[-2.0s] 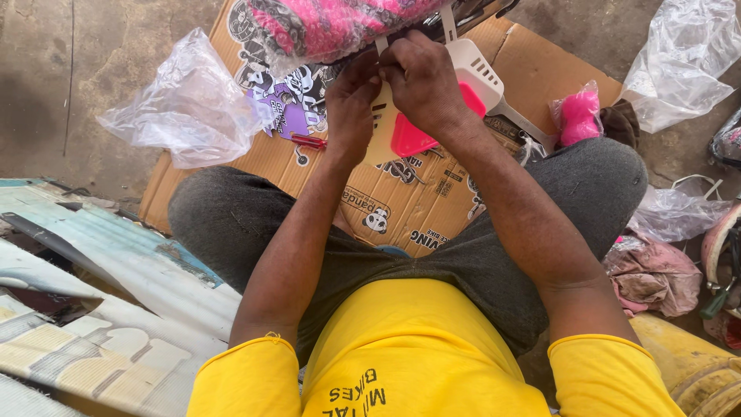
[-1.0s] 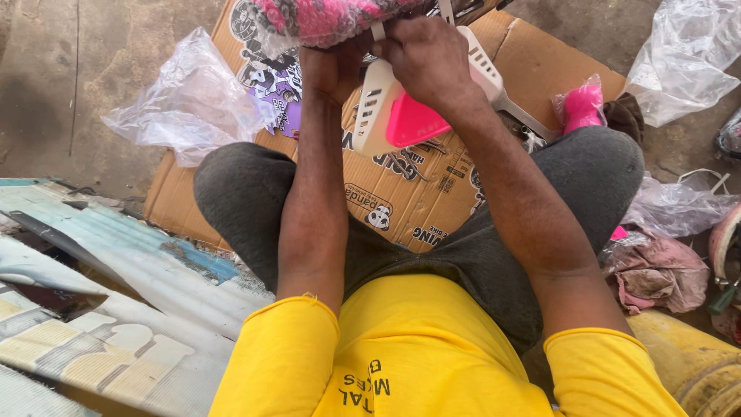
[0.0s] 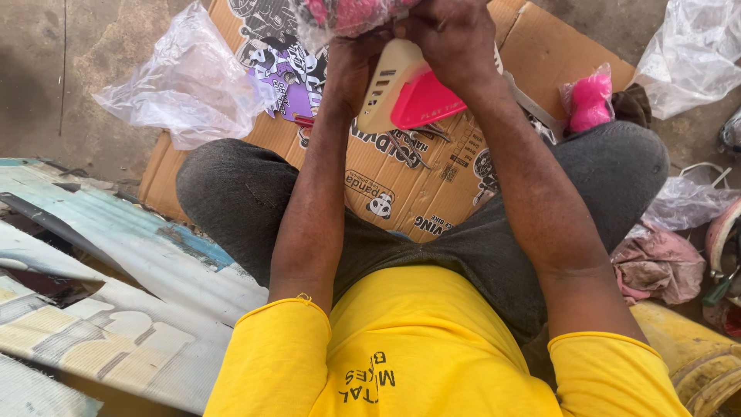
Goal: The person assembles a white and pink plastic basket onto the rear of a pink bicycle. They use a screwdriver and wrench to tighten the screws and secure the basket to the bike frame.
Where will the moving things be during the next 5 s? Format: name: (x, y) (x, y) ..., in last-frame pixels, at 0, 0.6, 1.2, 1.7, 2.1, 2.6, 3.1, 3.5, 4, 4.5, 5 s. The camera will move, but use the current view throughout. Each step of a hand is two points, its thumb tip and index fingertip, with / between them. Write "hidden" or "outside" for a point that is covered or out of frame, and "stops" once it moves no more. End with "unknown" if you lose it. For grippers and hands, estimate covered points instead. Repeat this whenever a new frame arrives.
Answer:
white and pink plastic basket: (419, 83) (425, 79) (423, 78) (415, 74) (419, 74) (416, 79) (416, 70) (417, 71) (409, 65) (405, 65) (427, 78)
pink bicycle with bubble-wrapped seat: (350, 14) (343, 11) (346, 16) (361, 35) (376, 29) (370, 41) (338, 33) (341, 35) (322, 36) (330, 39) (339, 42)
left hand: (385, 37)/(389, 25) (393, 33)/(394, 11) (395, 42)/(396, 19) (407, 36)/(410, 36) (407, 35)/(407, 23) (403, 53)/(405, 48) (396, 56)/(402, 39) (389, 64)/(393, 35) (418, 78)/(441, 74) (420, 102)/(425, 102) (353, 64)/(357, 56)
right hand: (400, 25)/(407, 18) (401, 12)/(410, 9) (404, 20)/(417, 16) (424, 22)/(422, 27) (424, 15)/(421, 18) (418, 24)/(421, 27) (410, 21)/(410, 21) (413, 26)/(409, 20) (411, 22)/(418, 38) (415, 31)/(417, 50) (440, 28)/(451, 52)

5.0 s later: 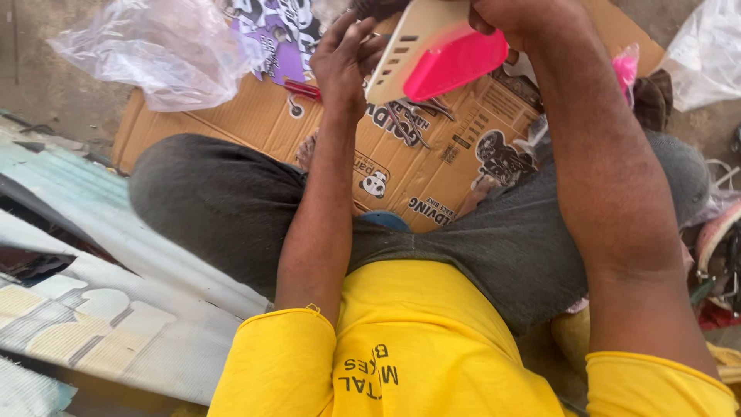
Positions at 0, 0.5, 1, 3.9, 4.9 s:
white and pink plastic basket: (438, 51) (443, 55) (441, 59) (445, 61) (458, 54)
pink bicycle with bubble-wrapped seat: (338, 1) (347, 5) outside outside outside
left hand: (353, 26)/(359, 16) (405, 2)/outside (392, 1)/outside outside outside
right hand: outside/(468, 23) outside/(451, 3) outside/(438, 8) outside outside

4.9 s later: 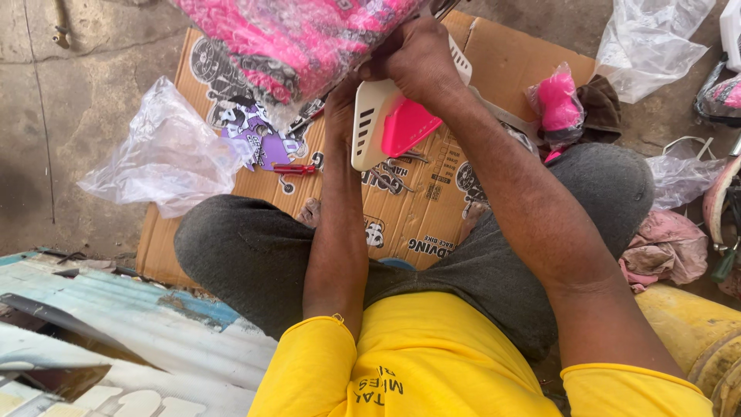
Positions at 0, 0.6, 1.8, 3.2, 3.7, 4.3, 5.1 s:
white and pink plastic basket: (403, 114) (399, 115) (393, 119) (392, 112) (398, 118) (393, 126) (394, 124)
pink bicycle with bubble-wrapped seat: (295, 35) (280, 7) (316, 62) (317, 74) (320, 78) (300, 80) (276, 76)
left hand: (361, 73)/(366, 63) (354, 76)/(361, 72) (356, 73)/(363, 57) (334, 110)/(339, 102) (347, 74)/(353, 70) (368, 87)/(361, 70) (353, 81)/(360, 73)
right hand: (368, 71)/(371, 56) (367, 72)/(371, 59) (377, 74)/(376, 64) (375, 55)/(384, 59) (375, 62)/(379, 67) (370, 72)/(372, 70) (361, 76)/(363, 71)

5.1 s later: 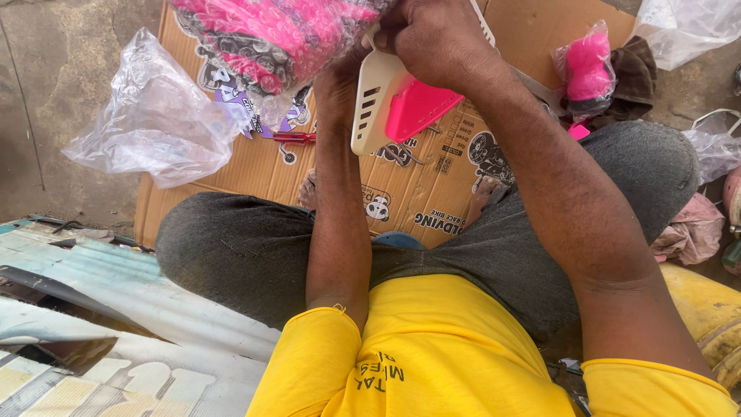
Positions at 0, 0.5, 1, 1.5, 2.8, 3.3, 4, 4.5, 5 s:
white and pink plastic basket: (411, 95) (412, 95) (417, 102) (427, 90) (448, 74) (443, 70) (458, 69) (446, 68) (440, 75)
pink bicycle with bubble-wrapped seat: (278, 35) (281, 35) (280, 33) (284, 7) (362, 45) (364, 46) (386, 39) (348, 35) (343, 39)
short red screwdriver: (294, 138) (294, 138) (294, 138) (294, 138) (267, 136) (286, 132) (311, 127) (320, 137) (320, 137)
long screwdriver with dark red handle: (312, 79) (312, 79) (312, 79) (312, 79) (312, 79) (312, 79) (374, 128) (450, 190) (486, 23)
left hand: (365, 42)/(372, 32) (360, 45)/(365, 41) (381, 57)/(375, 36) (376, 54)/(368, 26) (409, 44)/(406, 45) (401, 47)/(403, 45) (402, 63)/(399, 63) (404, 36)/(404, 32) (398, 33)/(403, 26)
right hand: (376, 37)/(377, 31) (381, 33)/(381, 29) (388, 33)/(393, 32) (377, 36)/(389, 29) (277, 141)/(266, 125) (346, 128)/(342, 98) (313, 119)/(314, 110) (450, 188)/(437, 187) (471, 36)/(474, 19)

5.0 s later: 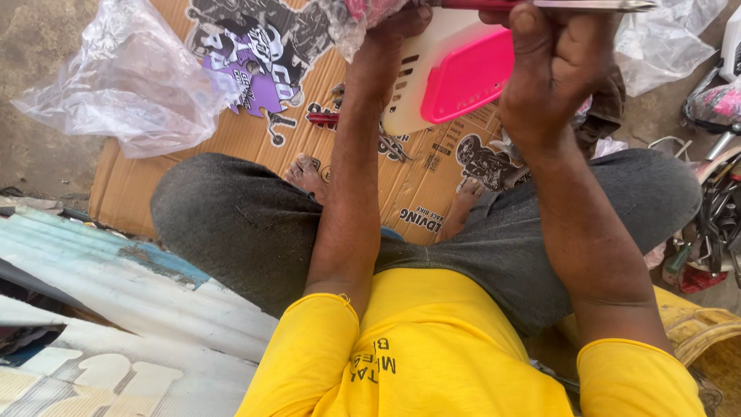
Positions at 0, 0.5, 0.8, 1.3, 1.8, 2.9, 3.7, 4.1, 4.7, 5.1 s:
white and pink plastic basket: (457, 64) (452, 67) (451, 68) (451, 75) (451, 72) (450, 72) (441, 78) (444, 70) (426, 73) (425, 71)
pink bicycle with bubble-wrapped seat: (365, 14) (372, 21) (369, 22) (367, 26) (366, 22) (368, 26) (371, 25) (374, 17) outside outside
long screwdriver with dark red handle: (533, 5) (528, 5) (526, 6) (512, 12) (532, 9) (504, 7) (499, 34) (515, 9) outside outside
left hand: (423, 16)/(427, 10) (424, 21)/(426, 12) (424, 22)/(428, 18) (423, 24)/(427, 19) (424, 21)/(431, 22) (427, 24)/(439, 26) (427, 26)/(436, 24) (429, 22)/(432, 15) (408, 19)/(411, 7) (404, 34)/outside
right hand: (528, 10)/outside outside (511, 5)/(511, 2) outside (494, 9)/(496, 2) (462, 1)/(482, 2) (433, 20)/(448, 1) outside (428, 1)/outside outside

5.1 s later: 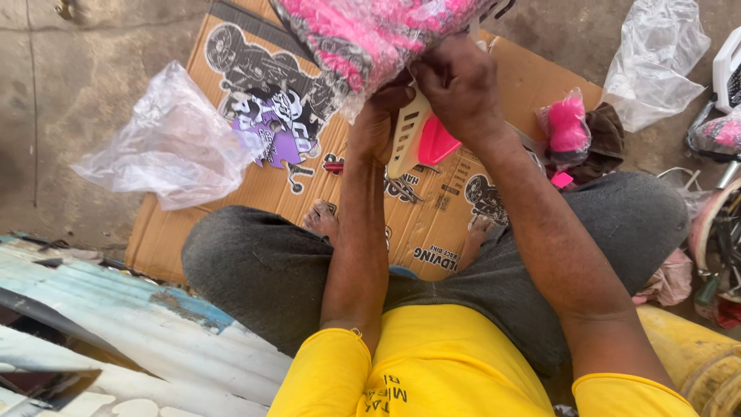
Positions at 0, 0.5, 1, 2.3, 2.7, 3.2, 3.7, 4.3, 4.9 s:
pink bicycle with bubble-wrapped seat: (370, 32) (368, 37) (352, 36) (342, 25) (342, 21) (341, 12) (342, 8) (338, 13) (346, 15)
long screwdriver with dark red handle: (417, 64) (409, 62) (408, 76) (408, 74) (424, 61) (405, 66) (412, 61) (402, 66) (403, 70)
left hand: (410, 96)/(422, 67) (412, 100)/(429, 76) (405, 102)/(420, 79) (405, 104)/(418, 75) (405, 105)/(417, 74) (404, 101)/(410, 73) (403, 102)/(407, 72) (402, 101)/(410, 74) (404, 99)/(405, 78)

